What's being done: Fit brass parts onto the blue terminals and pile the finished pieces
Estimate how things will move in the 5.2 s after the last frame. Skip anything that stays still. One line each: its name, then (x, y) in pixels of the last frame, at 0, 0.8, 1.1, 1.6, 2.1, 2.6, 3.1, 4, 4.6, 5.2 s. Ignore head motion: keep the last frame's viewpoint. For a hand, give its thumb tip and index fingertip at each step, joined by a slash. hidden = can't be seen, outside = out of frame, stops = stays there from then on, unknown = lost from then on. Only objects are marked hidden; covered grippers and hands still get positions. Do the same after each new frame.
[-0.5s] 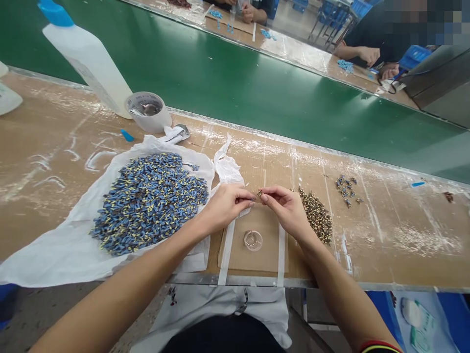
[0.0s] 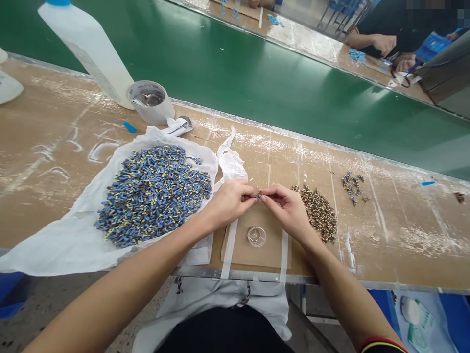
small blue terminal: (256, 196) (259, 197) (259, 199) (256, 204) (262, 196) (263, 195) (262, 195) (261, 203) (266, 198) (265, 200)
small brass part: (260, 194) (262, 195) (261, 198) (259, 201) (266, 192) (268, 192) (266, 192) (263, 200) (270, 196) (267, 197)
left hand: (256, 199)/(251, 206) (258, 199)/(252, 206) (257, 202)/(251, 209) (256, 204)/(248, 213) (265, 203)/(261, 205) (262, 198)/(255, 209) (261, 197)/(252, 209) (257, 206)/(250, 215) (263, 200)/(254, 212) (264, 203)/(254, 215)
right hand: (262, 198)/(260, 195) (263, 200)/(263, 199) (262, 202)/(263, 203) (259, 205)/(261, 207) (269, 196)/(268, 196) (270, 195)/(268, 195) (273, 192)/(268, 204) (264, 201)/(266, 213) (276, 192)/(271, 207) (268, 196)/(265, 210)

